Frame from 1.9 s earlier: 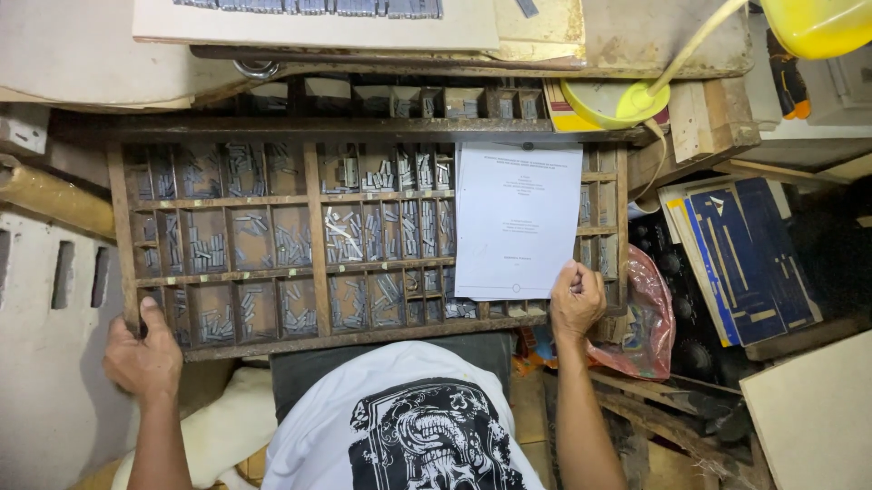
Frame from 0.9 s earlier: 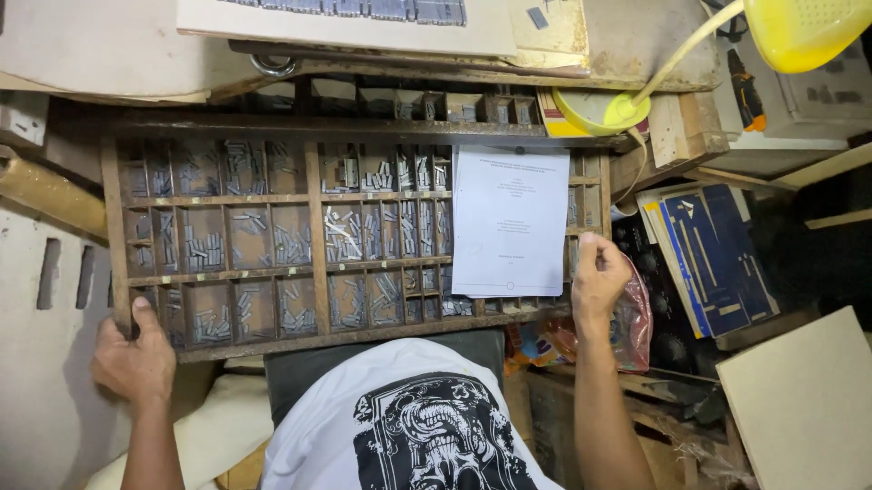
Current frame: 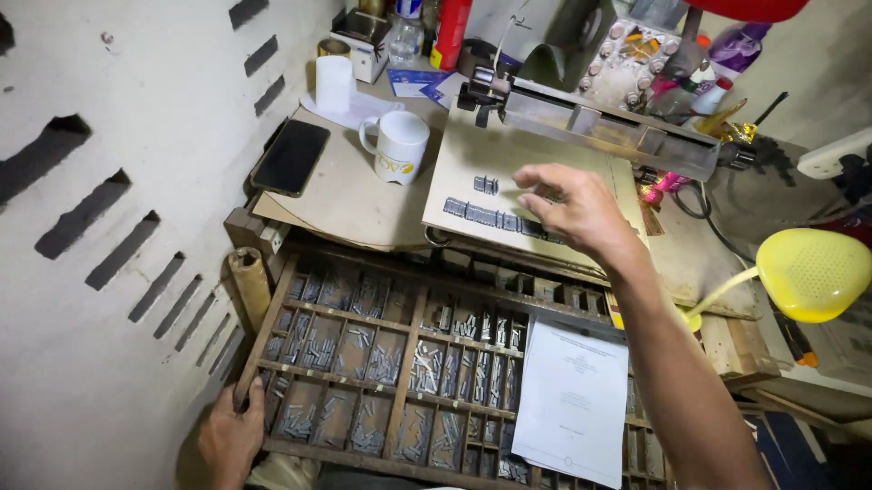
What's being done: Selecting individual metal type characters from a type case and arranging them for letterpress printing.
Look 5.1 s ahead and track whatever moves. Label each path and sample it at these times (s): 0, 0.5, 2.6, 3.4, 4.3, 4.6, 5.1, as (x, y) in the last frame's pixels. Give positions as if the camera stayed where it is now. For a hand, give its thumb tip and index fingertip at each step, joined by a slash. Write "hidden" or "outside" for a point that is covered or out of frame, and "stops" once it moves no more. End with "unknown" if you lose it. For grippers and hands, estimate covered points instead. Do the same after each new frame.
left hand: (256, 381)/(244, 388) (257, 381)/(249, 388) (231, 382)/(247, 395) (239, 381)/(240, 391) (230, 376)/(232, 415) stops
right hand: (524, 203)/(516, 181) (503, 200)/(498, 158) (416, 362)/(411, 356) (494, 411)/(489, 415) (652, 443)/(644, 442) stops

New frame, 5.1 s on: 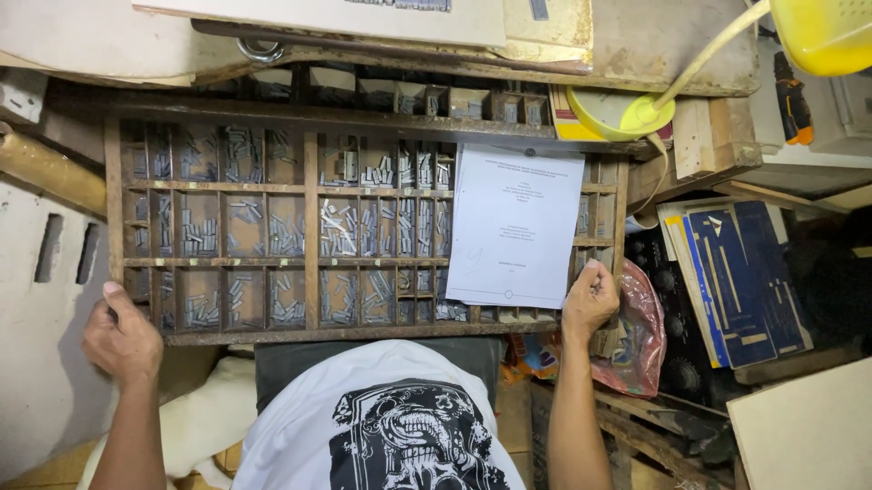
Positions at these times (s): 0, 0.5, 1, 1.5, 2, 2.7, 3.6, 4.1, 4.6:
left hand: (105, 287)/(135, 322) (107, 282)/(131, 297) (96, 288)/(132, 297) (109, 281)/(125, 294) (106, 283)/(128, 291) (98, 284)/(121, 291) (114, 281)/(146, 305) stops
right hand: (595, 264)/(589, 264) (603, 255)/(598, 258) (502, 11)/outside outside outside outside unknown

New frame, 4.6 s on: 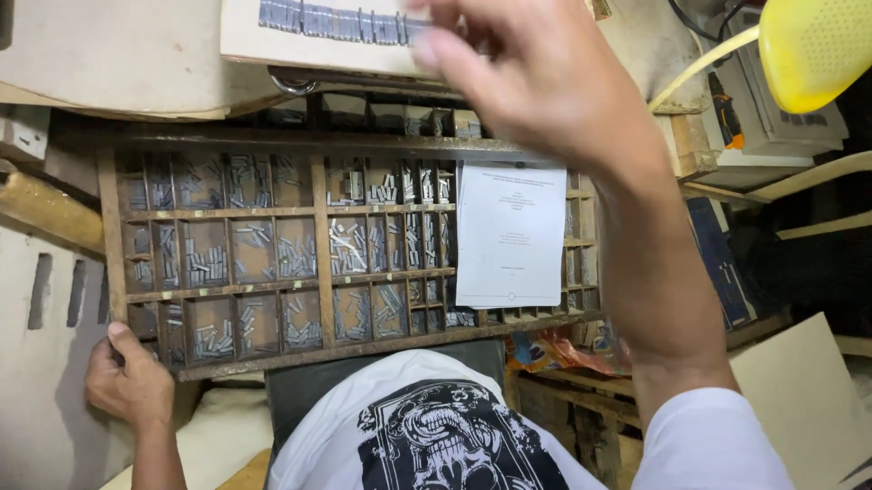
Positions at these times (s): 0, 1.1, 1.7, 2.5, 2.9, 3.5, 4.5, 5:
thin metal type piece: hidden hidden hidden (520, 315) (509, 313) (508, 305) (495, 330) (495, 344)
left hand: (113, 327)/(140, 347) (114, 327)/(135, 356) (122, 327)/(153, 352) (118, 327)/(154, 357) (301, 287)/(303, 285) (492, 311)/(501, 297) (491, 339)/(492, 330) (500, 357)/(494, 352)
right hand: (439, 89)/(421, 80) (561, 311)/(555, 303) (552, 305)/(549, 309) (523, 322)/(521, 316) (518, 324)/(511, 311) (522, 307)/(521, 297) (502, 337)/(495, 329) (498, 348)/(495, 340)

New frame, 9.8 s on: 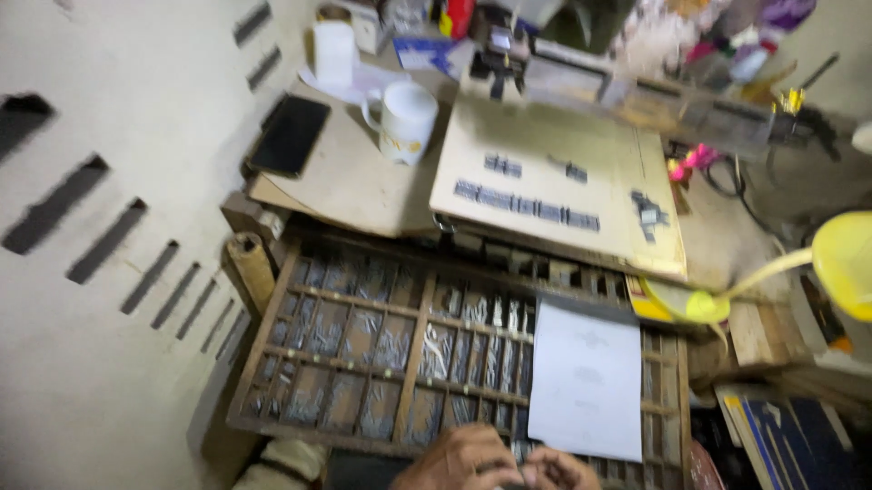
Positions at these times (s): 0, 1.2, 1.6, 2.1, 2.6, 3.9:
thin metal type piece: hidden (538, 468) (638, 265) (537, 166) (529, 165) hidden
left hand: (519, 478)/(515, 474) outside/(518, 474) (457, 312)/(457, 304) (479, 151)/(484, 152) (487, 155)/(491, 158) (320, 467)/outside
right hand: (529, 473)/(528, 461) (553, 481)/(550, 471) (651, 270)/(669, 251) (545, 175)/(549, 160) (530, 180)/(531, 161) (332, 396)/(322, 396)

